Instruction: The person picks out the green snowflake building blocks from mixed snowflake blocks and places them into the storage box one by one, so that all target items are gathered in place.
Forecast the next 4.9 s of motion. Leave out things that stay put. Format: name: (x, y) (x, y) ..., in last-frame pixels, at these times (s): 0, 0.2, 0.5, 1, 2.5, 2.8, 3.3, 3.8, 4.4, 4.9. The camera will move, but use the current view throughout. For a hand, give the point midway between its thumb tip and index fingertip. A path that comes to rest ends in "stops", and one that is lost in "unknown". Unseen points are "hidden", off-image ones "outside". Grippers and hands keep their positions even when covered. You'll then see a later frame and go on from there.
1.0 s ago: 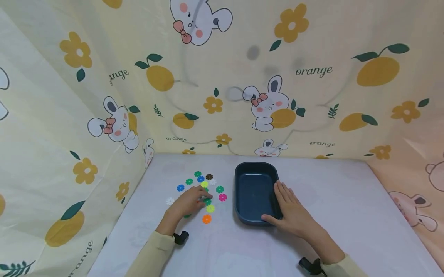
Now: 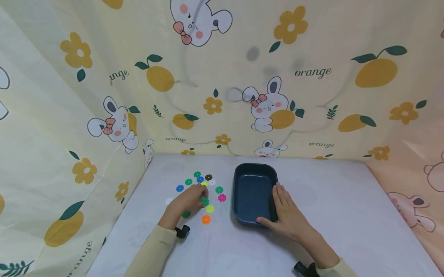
green snowflake block: (205, 202) (206, 202) (212, 197) (236, 192) (261, 211) stops
green snowflake block: (219, 190) (219, 190) (219, 190) (219, 190) (219, 190) (219, 190) (219, 190) (220, 189) (220, 188) (237, 180)
left hand: (211, 202) (211, 202) (216, 196) (239, 190) (266, 204) (257, 189) (231, 184) (223, 189) (224, 184) (240, 178)

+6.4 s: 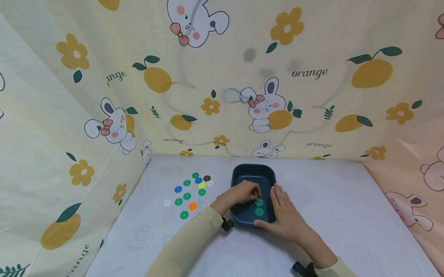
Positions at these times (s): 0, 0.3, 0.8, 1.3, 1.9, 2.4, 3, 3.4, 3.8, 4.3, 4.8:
green snowflake block: (202, 192) (202, 192) (202, 192) (202, 192) (203, 191) (205, 191) (226, 182) (244, 183) (255, 185) (256, 186) (259, 191)
left hand: (263, 197) (264, 193) (245, 185) (217, 186) (206, 192) (208, 190) (230, 180) (247, 180) (258, 182) (260, 183) (262, 187)

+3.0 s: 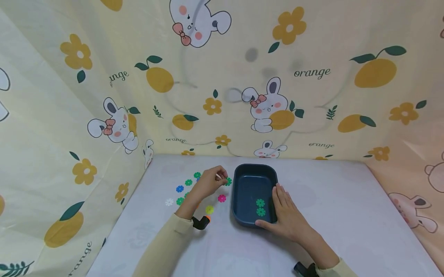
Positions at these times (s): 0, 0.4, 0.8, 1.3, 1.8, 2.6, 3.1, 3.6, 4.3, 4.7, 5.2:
green snowflake block: (228, 182) (246, 183) (256, 185) (258, 186) (261, 191) (259, 195) stops
green snowflake block: (186, 214) (186, 214) (186, 214) (186, 214) (186, 214) (186, 214) (186, 214) (186, 214) (186, 214) (186, 214) (194, 209)
left hand: (231, 180) (249, 180) (260, 182) (261, 183) (264, 187) (263, 188) (245, 183) (216, 190) (190, 213) (190, 215) (197, 208)

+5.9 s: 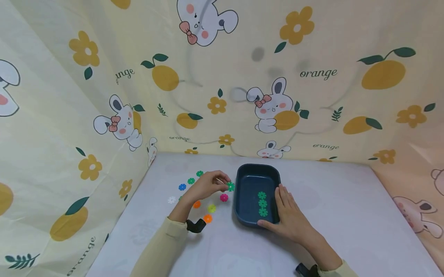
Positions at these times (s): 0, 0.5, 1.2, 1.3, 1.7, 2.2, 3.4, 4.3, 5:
green snowflake block: (230, 186) (252, 182) (262, 183) (263, 183) (262, 184) stops
green snowflake block: (191, 194) (191, 194) (191, 194) (191, 194) (191, 194) (191, 194) (191, 194) (190, 194) (201, 191)
left hand: (234, 185) (255, 178) (267, 180) (267, 180) (265, 181) (264, 182) (210, 183) (195, 194) (206, 189)

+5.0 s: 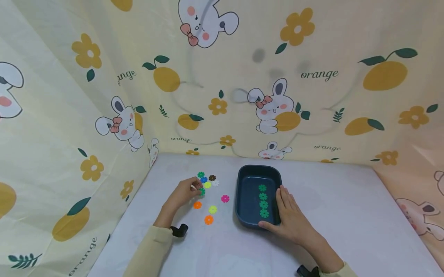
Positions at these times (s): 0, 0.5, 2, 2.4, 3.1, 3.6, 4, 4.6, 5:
green snowflake block: (202, 192) (231, 191) (254, 212) stops
green snowflake block: (183, 200) (183, 200) (183, 200) (183, 200) (183, 200) (183, 200) (183, 200) (189, 197) (207, 191)
left hand: (206, 190) (234, 189) (260, 208) (262, 205) (219, 190) (190, 196) (188, 200) (194, 195) (211, 190)

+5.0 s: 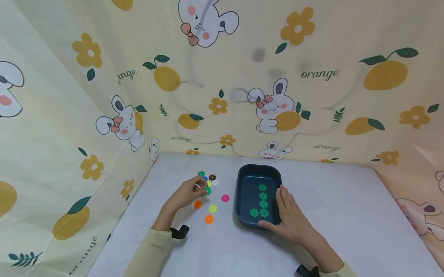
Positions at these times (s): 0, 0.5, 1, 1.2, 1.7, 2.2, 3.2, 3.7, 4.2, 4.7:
green snowflake block: (207, 191) (231, 186) (249, 192) (254, 196) (255, 201) stops
green snowflake block: (192, 181) (192, 181) (192, 181) (192, 181) (192, 181) (192, 181) (192, 181) (192, 181) (192, 181) (200, 176)
left hand: (211, 189) (235, 185) (255, 190) (260, 193) (261, 198) (261, 199) (217, 177) (198, 180) (196, 181) (203, 177)

